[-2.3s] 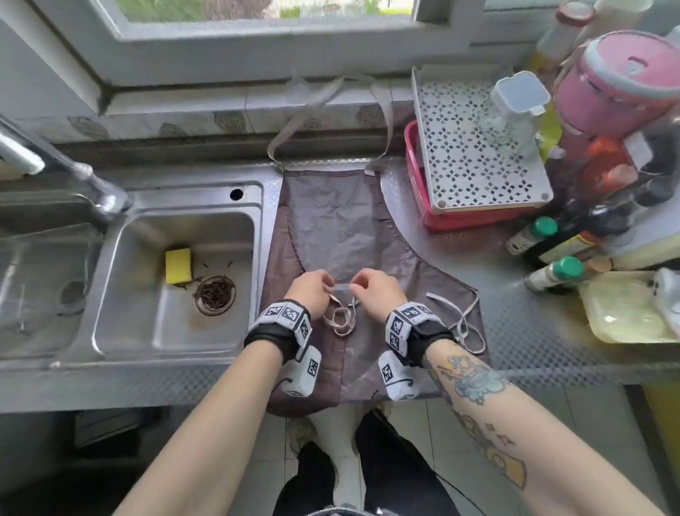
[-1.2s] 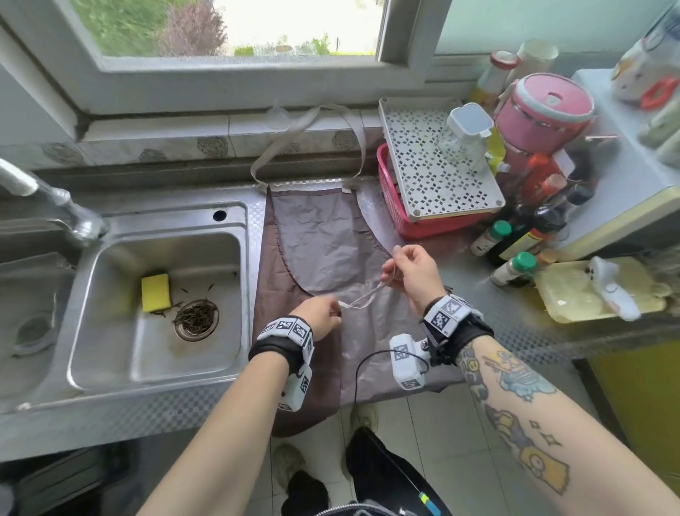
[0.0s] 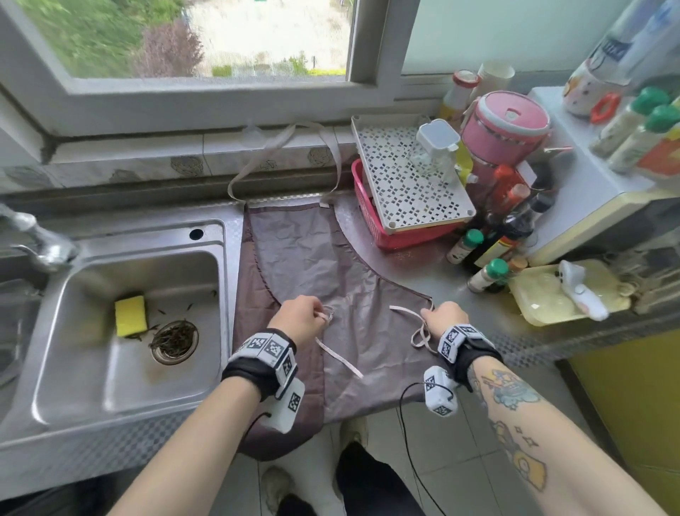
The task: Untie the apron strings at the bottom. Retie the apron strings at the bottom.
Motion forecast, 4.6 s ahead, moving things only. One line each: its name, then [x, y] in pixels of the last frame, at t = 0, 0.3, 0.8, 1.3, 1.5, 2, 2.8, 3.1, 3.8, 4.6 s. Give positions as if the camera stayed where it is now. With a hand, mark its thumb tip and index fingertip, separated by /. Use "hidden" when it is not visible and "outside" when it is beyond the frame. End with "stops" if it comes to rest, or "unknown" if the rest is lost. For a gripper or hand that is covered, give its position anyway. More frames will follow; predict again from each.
left hand: [324, 315]/[325, 319] [312, 320]/[327, 322] [325, 313]/[331, 297] [309, 350]/[319, 326] [310, 346]/[321, 317] [326, 339]/[326, 324] [340, 332]/[343, 332] [344, 343]/[345, 341] [336, 327]/[335, 327] [326, 345]/[322, 349]
right hand: [424, 313]/[433, 324] [418, 304]/[422, 315] [374, 320]/[367, 317] [330, 378]/[317, 362] [318, 372]/[313, 364] [334, 351]/[325, 355] [374, 318]/[363, 295] [370, 313]/[373, 310] [400, 342]/[402, 339] [380, 346]/[389, 332]

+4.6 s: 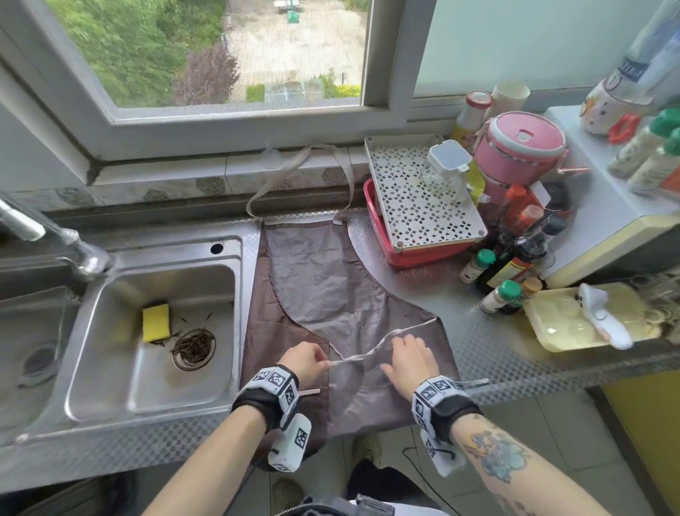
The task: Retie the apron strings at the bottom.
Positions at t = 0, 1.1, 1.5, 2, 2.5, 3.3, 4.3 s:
brown apron with white straps: [335, 321] [342, 319] [341, 316] [344, 315] stops
left hand: [330, 361]/[327, 365] [340, 287]/[349, 302] [370, 312]/[376, 307] [369, 326]/[360, 322] [367, 317]/[361, 322] [369, 319]/[362, 315] [330, 313]/[319, 312]
right hand: [385, 366]/[395, 352] [401, 293]/[396, 297] [372, 322]/[363, 315] [370, 313]/[374, 318] [373, 305]/[373, 306] [369, 301]/[384, 325] [391, 315]/[398, 316]

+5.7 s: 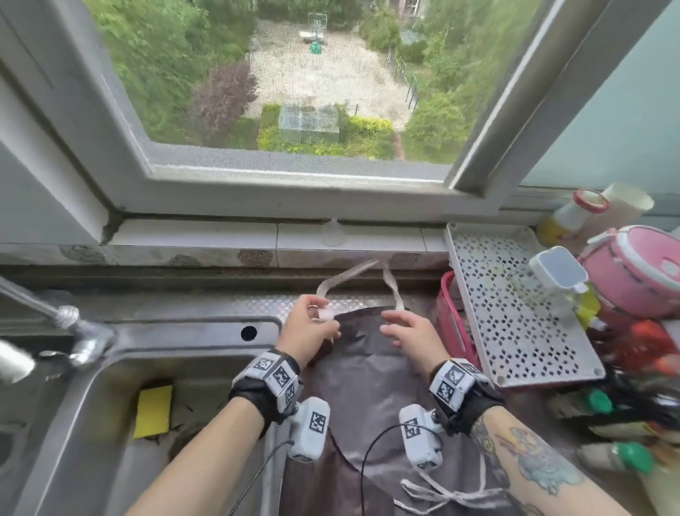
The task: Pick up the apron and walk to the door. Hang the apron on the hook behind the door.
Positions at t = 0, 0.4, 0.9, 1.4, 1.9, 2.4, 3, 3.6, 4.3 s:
brown apron with white straps: [377, 447] outside hidden hidden hidden hidden hidden hidden hidden
left hand: [334, 326]/[328, 306] [412, 391]/[455, 335] outside unknown
right hand: [379, 328]/[377, 314] [407, 369]/[403, 323] unknown

